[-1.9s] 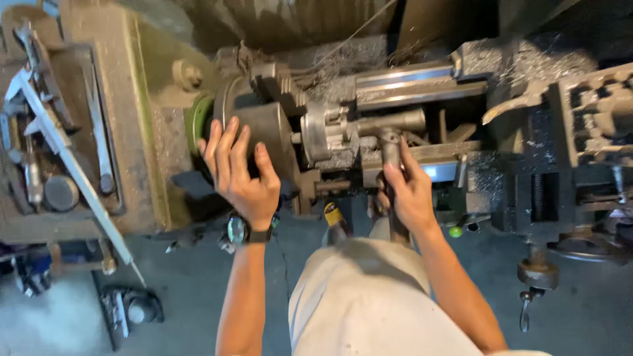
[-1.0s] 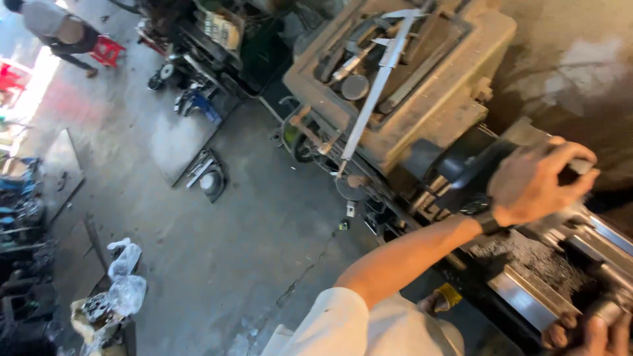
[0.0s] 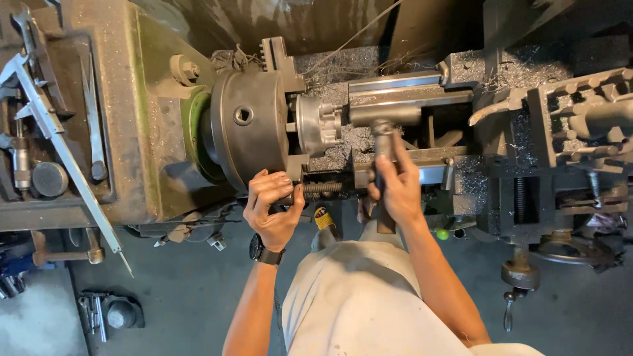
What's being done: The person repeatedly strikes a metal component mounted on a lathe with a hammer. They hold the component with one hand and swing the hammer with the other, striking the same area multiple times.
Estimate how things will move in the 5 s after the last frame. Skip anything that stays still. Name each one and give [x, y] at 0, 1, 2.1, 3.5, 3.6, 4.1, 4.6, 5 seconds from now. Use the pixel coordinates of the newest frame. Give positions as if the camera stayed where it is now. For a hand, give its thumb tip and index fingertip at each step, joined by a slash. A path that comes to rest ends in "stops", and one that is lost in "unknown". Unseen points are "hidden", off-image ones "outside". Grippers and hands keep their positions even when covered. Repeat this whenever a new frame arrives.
T-shaped metal hammer: [384, 138] [389, 165] [379, 180] [374, 178] [380, 176] [369, 149] [394, 144] [391, 148]
round steel lathe chuck: [253, 129] [241, 124] [247, 95] [227, 106] [227, 104] [233, 131] stops
round silver metal component: [318, 125] [304, 116] [302, 99] [289, 107] [292, 105] [300, 131] stops
left hand: [300, 184]/[287, 188] [274, 46]/[258, 24] [265, 62]/[247, 23] [252, 27]/[236, 19] [253, 27]/[236, 18] [272, 157]/[251, 157] [276, 163]/[256, 163] [277, 177]/[258, 176]
right hand: [380, 159]/[393, 129] [388, 183]/[395, 152] [378, 200]/[384, 174] [374, 203]/[380, 172] [379, 200]/[386, 168] [369, 166]/[378, 137] [382, 157]/[390, 137] [388, 166]/[403, 135]

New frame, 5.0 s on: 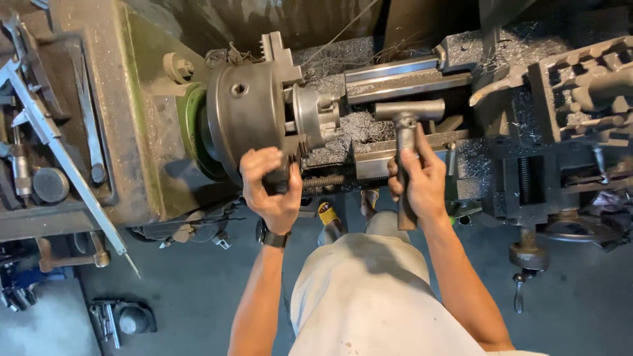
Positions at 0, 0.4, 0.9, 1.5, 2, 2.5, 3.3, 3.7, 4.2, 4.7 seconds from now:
T-shaped metal hammer: [405, 133] [383, 130] [377, 129] [381, 136] [416, 121] [392, 135] [401, 126] [404, 130] [383, 135] [379, 130]
left hand: [293, 165]/[275, 164] [295, 176]/[272, 169] [284, 83]/[273, 91] [285, 189]/[288, 185] [259, 128]/[250, 115] [273, 49]/[246, 41] [289, 174]/[269, 179] [295, 180]/[279, 179] [288, 161]/[246, 148] [280, 102]/[265, 108]
right hand: [403, 151]/[416, 119] [382, 149]/[392, 119] [373, 149]/[381, 120] [380, 155]/[388, 123] [409, 137]/[425, 111] [392, 152]/[401, 123] [396, 143]/[412, 114] [400, 147]/[411, 118] [381, 152]/[391, 125] [370, 152]/[373, 149]

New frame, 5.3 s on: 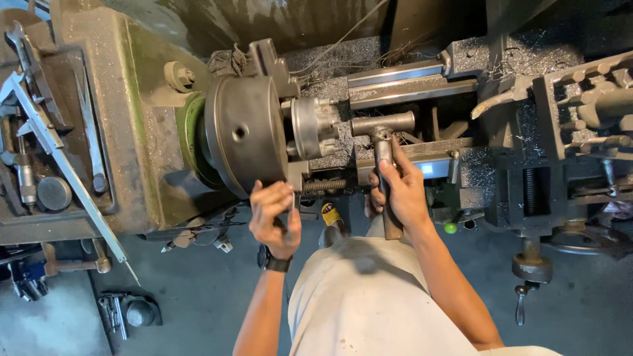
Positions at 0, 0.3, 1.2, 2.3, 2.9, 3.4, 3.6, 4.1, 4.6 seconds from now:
T-shaped metal hammer: [383, 145] [374, 139] [385, 142] [393, 145] [378, 137] [382, 141] [402, 142] [384, 142] [389, 135]
left hand: [290, 206]/[284, 203] [279, 123]/[220, 94] [288, 165]/[275, 164] [279, 61]/[246, 41] [291, 172]/[275, 178] [294, 179]/[277, 182] [297, 190]/[281, 194] [292, 171]/[249, 166] [282, 125]/[268, 132]
right hand: [382, 164]/[392, 133] [371, 158]/[383, 126] [386, 161]/[392, 131] [392, 163]/[401, 132] [377, 157]/[388, 126] [382, 163]/[392, 130] [402, 161]/[412, 129] [384, 160]/[392, 130] [381, 156]/[386, 147]

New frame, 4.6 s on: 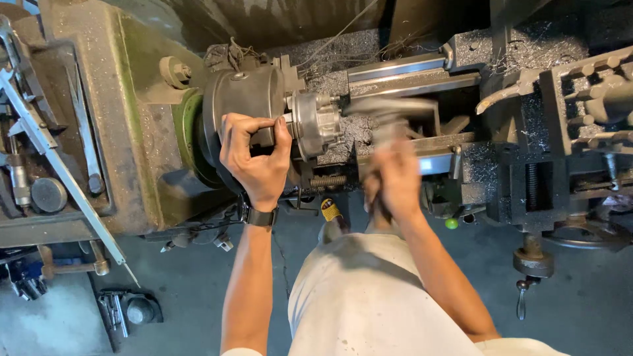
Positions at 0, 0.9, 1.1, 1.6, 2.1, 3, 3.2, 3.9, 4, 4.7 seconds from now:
T-shaped metal hammer: [389, 131] [373, 136] [408, 128] [404, 137] [387, 139] [390, 143] [382, 144] [374, 137] [369, 138] [390, 142]
round steel lathe chuck: [248, 125] [251, 131] [248, 131] [247, 134] [249, 129] [246, 138] [244, 126] stops
left hand: [282, 120]/[267, 127] [305, 201]/[303, 195] [304, 199]/[303, 193] [289, 95]/[242, 67] [296, 175]/[279, 172] [287, 103]/[212, 66] [281, 30]/[249, 19] [280, 156]/[267, 159] [281, 162]/[268, 166] [288, 192]/[277, 190]
right hand: [380, 152]/[386, 143] [372, 155]/[382, 123] [403, 146]/[414, 116] [403, 155]/[412, 124] [386, 155]/[390, 126] [390, 159]/[401, 129] [381, 161]/[390, 130] [372, 156]/[383, 125] [370, 158]/[380, 126] [388, 160]/[395, 130]

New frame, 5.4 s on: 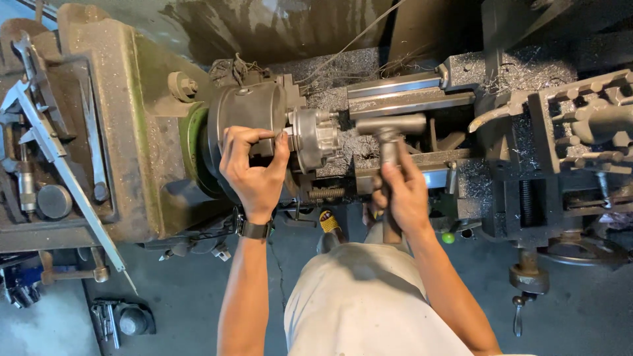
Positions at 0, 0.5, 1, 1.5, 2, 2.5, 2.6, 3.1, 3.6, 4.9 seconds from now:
T-shaped metal hammer: [389, 146] [402, 154] [382, 147] [415, 143] [394, 151] [373, 150] [387, 146] [405, 145] [391, 163] [397, 149]
left hand: [283, 131]/[267, 137] [283, 140]/[270, 144] [289, 195]/[272, 188] [278, 89]/[264, 82] [280, 131]/[268, 122] [306, 207]/[295, 211] [307, 209]/[297, 214] [299, 188]/[264, 166] [268, 56]/[256, 56] [293, 197]/[282, 198]
right hand: [387, 167]/[399, 136] [399, 171]/[410, 141] [381, 167]/[393, 136] [402, 156]/[399, 153] [392, 170]/[404, 140] [372, 170]/[383, 139] [384, 165]/[395, 135] [401, 164]/[414, 133] [390, 179]/[400, 149] [394, 167]/[408, 138]

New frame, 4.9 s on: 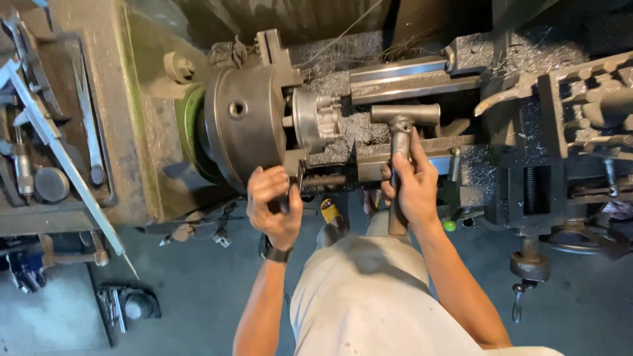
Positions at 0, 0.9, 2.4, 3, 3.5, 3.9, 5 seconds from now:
T-shaped metal hammer: [401, 136] [418, 128] [378, 137] [390, 145] [400, 134] [403, 137] [377, 142]
left hand: [293, 185]/[282, 186] [278, 115]/[264, 118] [277, 82]/[261, 74] [289, 165]/[272, 164] [307, 204]/[293, 206] [318, 203]/[280, 177] [290, 173]/[277, 177]
right hand: [397, 155]/[412, 125] [410, 145]/[416, 120] [370, 163]/[384, 138] [390, 163]/[399, 133] [397, 152]/[405, 122] [396, 161]/[410, 130] [374, 163]/[386, 131]

